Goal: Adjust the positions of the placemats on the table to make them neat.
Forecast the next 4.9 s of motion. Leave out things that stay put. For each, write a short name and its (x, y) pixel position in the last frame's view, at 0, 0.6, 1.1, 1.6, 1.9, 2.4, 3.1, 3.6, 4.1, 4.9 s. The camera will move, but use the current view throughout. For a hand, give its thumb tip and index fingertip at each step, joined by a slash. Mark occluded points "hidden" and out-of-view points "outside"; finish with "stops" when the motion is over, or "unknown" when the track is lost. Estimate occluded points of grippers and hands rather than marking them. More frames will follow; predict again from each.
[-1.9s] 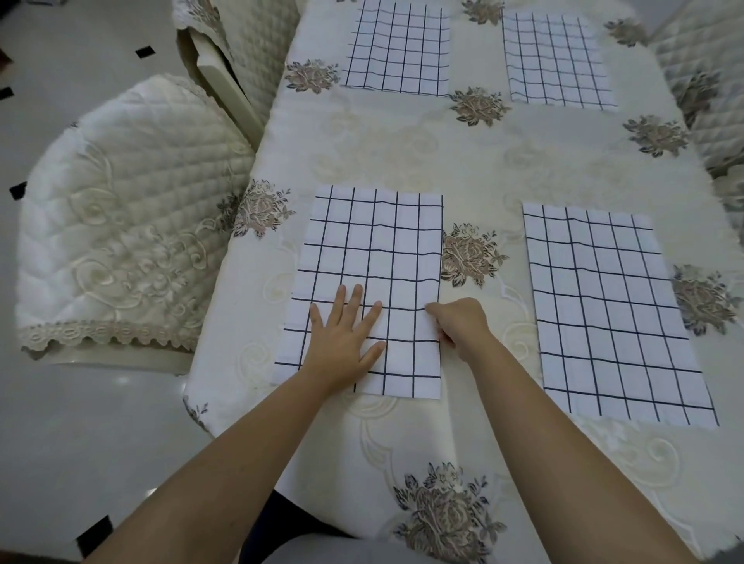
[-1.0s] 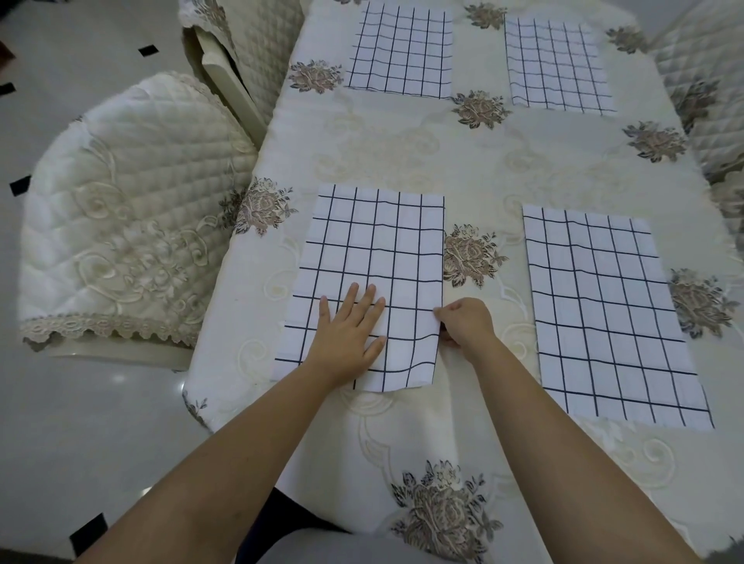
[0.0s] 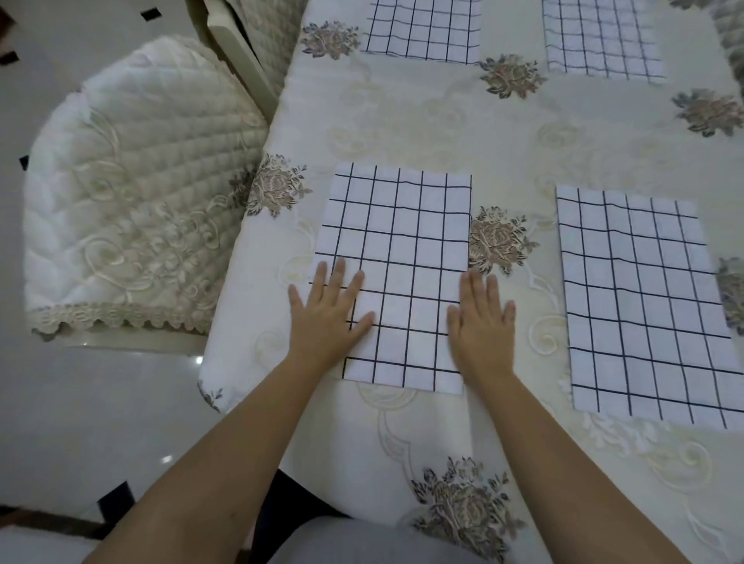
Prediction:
left hand: (371, 319)/(359, 287) (387, 288)/(384, 254) (376, 242)/(367, 208) (391, 231)/(386, 203) (371, 215)/(361, 195) (387, 198)/(386, 173) (399, 274)/(391, 256) (339, 277)/(330, 255) (365, 329)/(363, 303) (365, 327)/(363, 298)
right hand: (452, 306)/(462, 272) (402, 289)/(407, 263) (460, 248)/(466, 228) (424, 223)/(431, 198) (453, 214)/(464, 185) (418, 206)/(425, 177) (405, 266)/(411, 248) (453, 260)/(471, 235) (428, 335)/(434, 305) (449, 326)/(458, 292)

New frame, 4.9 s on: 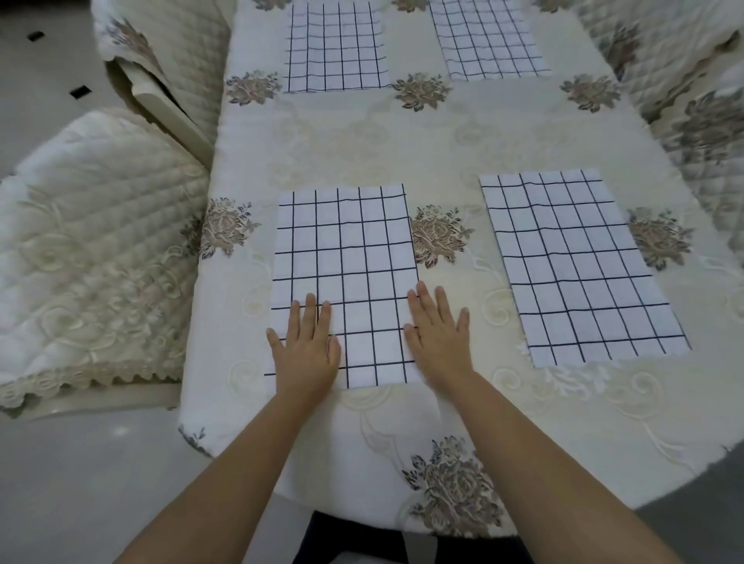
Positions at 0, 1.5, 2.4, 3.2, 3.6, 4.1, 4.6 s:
white grid-pattern placemat: (571, 262) (572, 263) (571, 264) (574, 266) (568, 266) (560, 269) (556, 275)
left hand: (331, 337)/(326, 312) (506, 302)/(510, 302) (557, 310)/(544, 274) (542, 306)/(512, 273) (541, 305)/(513, 271) (539, 253)/(525, 230) (497, 221)/(483, 204)
right hand: (407, 318)/(411, 287) (658, 300)/(681, 302) (571, 307)/(561, 293) (581, 305)/(574, 283) (614, 290)/(604, 267) (556, 253)/(545, 242) (599, 214)/(591, 202)

